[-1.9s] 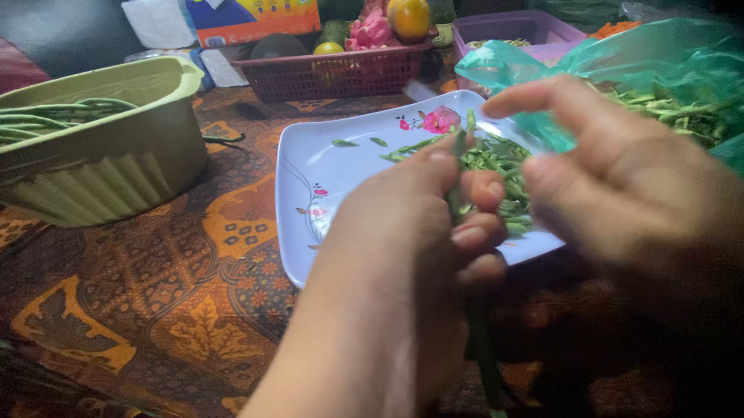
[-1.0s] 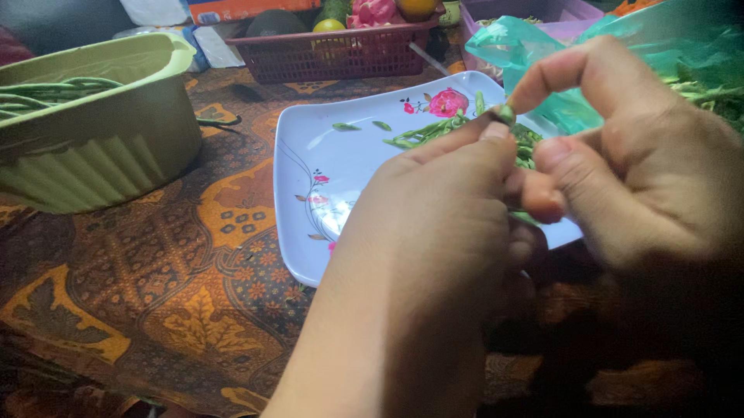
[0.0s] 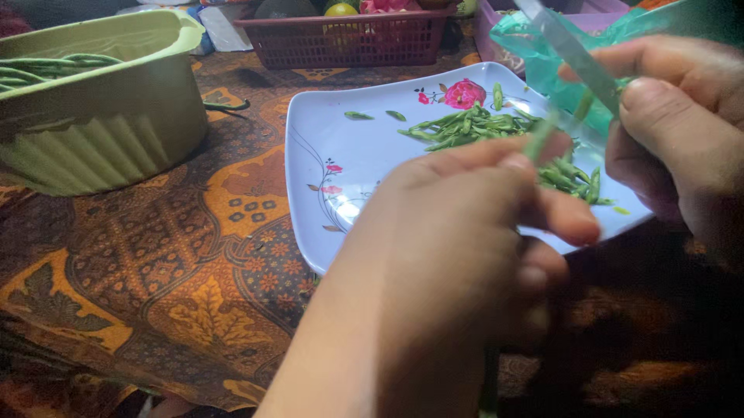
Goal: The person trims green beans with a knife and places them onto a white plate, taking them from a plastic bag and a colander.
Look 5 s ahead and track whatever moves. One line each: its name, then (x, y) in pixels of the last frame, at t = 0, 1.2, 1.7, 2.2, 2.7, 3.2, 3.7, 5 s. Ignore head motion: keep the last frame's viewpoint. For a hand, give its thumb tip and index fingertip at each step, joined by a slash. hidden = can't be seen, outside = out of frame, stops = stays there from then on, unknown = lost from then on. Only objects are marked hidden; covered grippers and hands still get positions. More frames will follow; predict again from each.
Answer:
green-handled knife: (599, 81) (552, 104) (617, 86) (583, 113) (515, 105) (550, 112) (587, 120) (524, 102)
long green bean: (536, 145) (563, 136) (530, 220) (534, 132) (521, 191) (564, 137) (490, 214) (456, 266)
left hand: (528, 178)/(564, 162) (579, 171)/(587, 206) (548, 194)/(565, 169) (541, 174)/(581, 132) (527, 146)/(564, 138) (572, 173)/(623, 173) (501, 144)/(512, 168) (474, 146)/(490, 116)
right hand: (629, 86)/(570, 80) (592, 119)/(565, 96) (622, 89)/(578, 87) (597, 108)/(520, 113) (577, 138)/(532, 73) (586, 121)/(559, 99) (615, 95)/(553, 93) (589, 141)/(540, 83)

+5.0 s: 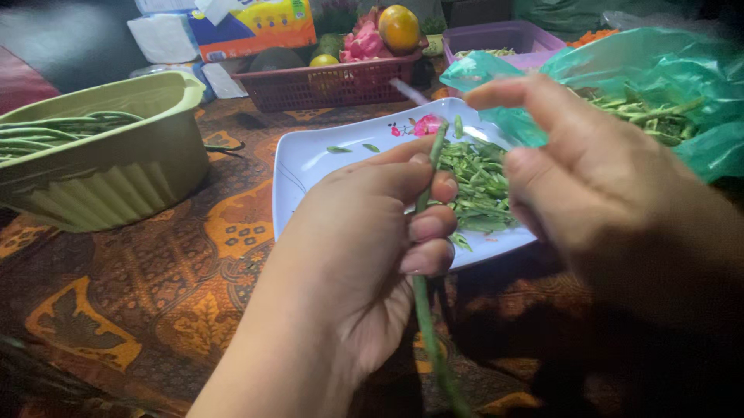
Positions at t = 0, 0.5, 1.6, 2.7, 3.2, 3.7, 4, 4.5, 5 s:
green-handled knife: (471, 131) (471, 166) (533, 103) (484, 165) (491, 137) (505, 109) (473, 138) (464, 166) (456, 149)
long green bean: (418, 273) (423, 272) (455, 241) (452, 200) (489, 166) (477, 181) (438, 315) (447, 326) (468, 358)
left hand: (425, 170)/(441, 144) (425, 158)/(438, 157) (469, 173)/(502, 181) (456, 166)/(465, 179) (490, 190)/(512, 161) (465, 202)/(487, 150) (415, 178)/(435, 164) (443, 177)/(445, 204) (464, 164)/(481, 204)
right hand: (522, 162)/(485, 114) (504, 187)/(471, 113) (566, 103)/(528, 128) (513, 181)/(475, 129) (515, 151)/(494, 128) (531, 111)/(518, 125) (503, 163)/(475, 116) (494, 179)/(454, 122) (490, 156)/(472, 127)

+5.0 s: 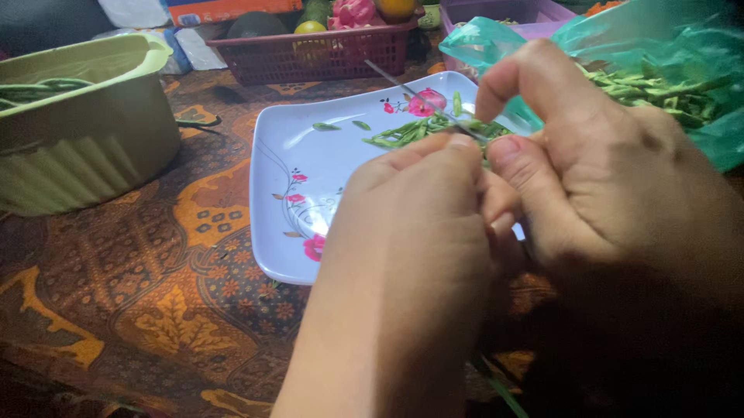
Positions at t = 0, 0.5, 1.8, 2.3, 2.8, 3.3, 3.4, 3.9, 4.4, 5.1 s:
green-handled knife: (467, 130) (516, 151) (487, 102) (577, 74) (467, 146) (483, 124) (483, 119) (516, 157) (479, 147) (472, 140)
long green bean: (479, 366) (449, 321) (506, 367) (476, 216) (458, 307) (491, 340) (493, 363) (454, 202) (468, 333) (477, 367)
left hand: (479, 146)/(499, 192) (450, 140)/(481, 150) (496, 143)/(545, 146) (476, 170)/(503, 150) (443, 165)/(454, 159) (499, 163)/(510, 205) (512, 177)/(540, 189) (451, 148)/(480, 160) (449, 160)/(471, 171) (475, 151)/(497, 191)
right hand: (506, 138)/(487, 106) (533, 120)/(480, 166) (513, 117)/(499, 98) (595, 36)/(571, 53) (504, 166)/(456, 107) (509, 130)/(488, 114) (512, 131)/(498, 121) (531, 135)/(489, 191) (514, 163)/(479, 114) (502, 149)/(472, 113)

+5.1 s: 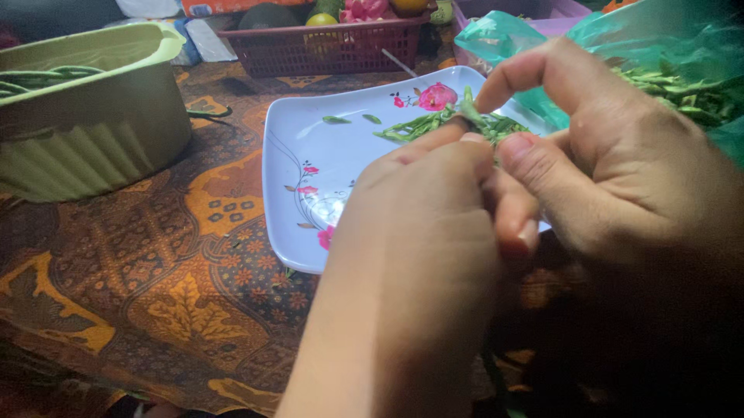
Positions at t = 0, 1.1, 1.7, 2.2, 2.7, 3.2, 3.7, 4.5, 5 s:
green-handled knife: (482, 134) (507, 116) (487, 125) (501, 123) (536, 97) (527, 118) (709, 31) (490, 137) (501, 120)
long green bean: (488, 360) (461, 207) (487, 337) (440, 353) (493, 135) (532, 138) (497, 246) (449, 187) (465, 133)
left hand: (487, 143)/(510, 184) (459, 145)/(496, 155) (476, 152)/(514, 153) (475, 167)/(507, 188) (477, 149)/(474, 150) (502, 136)/(494, 161) (510, 119)/(542, 109) (470, 146)/(483, 145) (471, 140)/(488, 136)
right hand: (513, 143)/(482, 107) (548, 123)/(486, 116) (524, 148)/(482, 108) (534, 123)/(493, 128) (561, 86)/(531, 104) (547, 119)/(515, 146) (691, 22)/(657, 61) (528, 150)/(484, 87) (539, 126)/(496, 78)

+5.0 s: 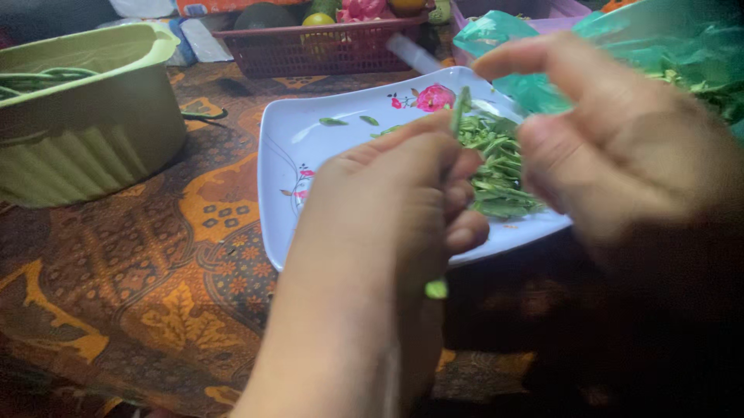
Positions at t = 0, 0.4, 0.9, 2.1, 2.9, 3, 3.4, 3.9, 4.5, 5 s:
green-handled knife: (494, 114) (474, 124) (468, 116) (541, 52) (486, 123) (485, 125) (494, 115) (520, 139) (412, 90) (420, 79)
long green bean: (456, 128) (467, 287) (455, 299) (543, 195) (441, 130) (443, 128) (521, 175) (464, 189) (427, 142) (418, 129)
left hand: (462, 136)/(480, 131) (470, 145)/(477, 167) (479, 152)/(502, 161) (541, 193)/(580, 216) (474, 125)/(477, 154) (476, 126)/(486, 156) (523, 138)/(553, 196) (500, 135)/(519, 167) (442, 125)/(460, 151) (446, 98)/(455, 119)
right hand: (533, 120)/(489, 70) (512, 139)/(486, 85) (516, 130)/(480, 93) (566, 56)/(547, 82) (516, 141)/(474, 81) (519, 139)/(477, 84) (539, 122)/(515, 105) (532, 105)/(467, 123) (515, 152)/(469, 88) (515, 138)/(474, 89)

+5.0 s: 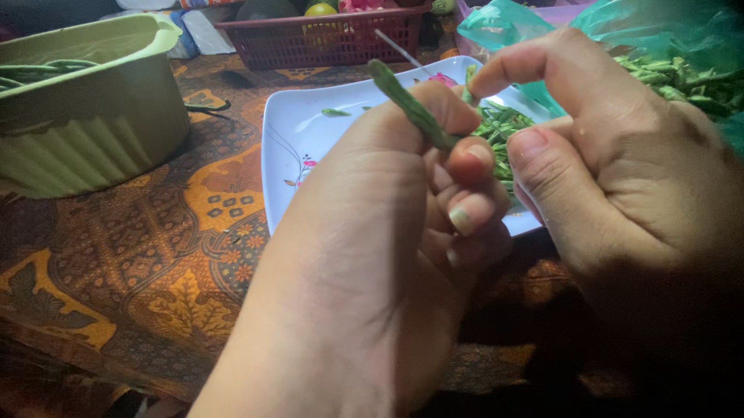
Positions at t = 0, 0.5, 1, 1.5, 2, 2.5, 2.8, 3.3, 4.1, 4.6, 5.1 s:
green-handled knife: (428, 72) (537, 87) (537, 113) (461, 105) (483, 113) (503, 107) (458, 120) (498, 109) (583, 81) (527, 103) (475, 116)
long green bean: (428, 122) (466, 147) (490, 134) (456, 90) (488, 120) (471, 123) (457, 113) (510, 123) (505, 130) (469, 126) (430, 108)
left hand: (456, 90)/(465, 111) (494, 116)/(516, 132) (494, 163)/(502, 154) (453, 125)/(451, 144) (494, 163)/(492, 194) (478, 153)/(485, 147) (459, 144)/(471, 140) (500, 147)/(517, 161) (493, 125)/(506, 106) (489, 137)/(522, 133) (449, 132)/(481, 128)
right hand: (523, 131)/(482, 82) (565, 75)/(524, 70) (553, 102)/(486, 115) (526, 149)/(478, 80) (520, 130)/(498, 99) (541, 106)/(512, 85) (518, 156)/(466, 103) (527, 116)/(501, 97) (535, 132)/(523, 125) (559, 106)/(528, 77) (546, 144)/(505, 74)

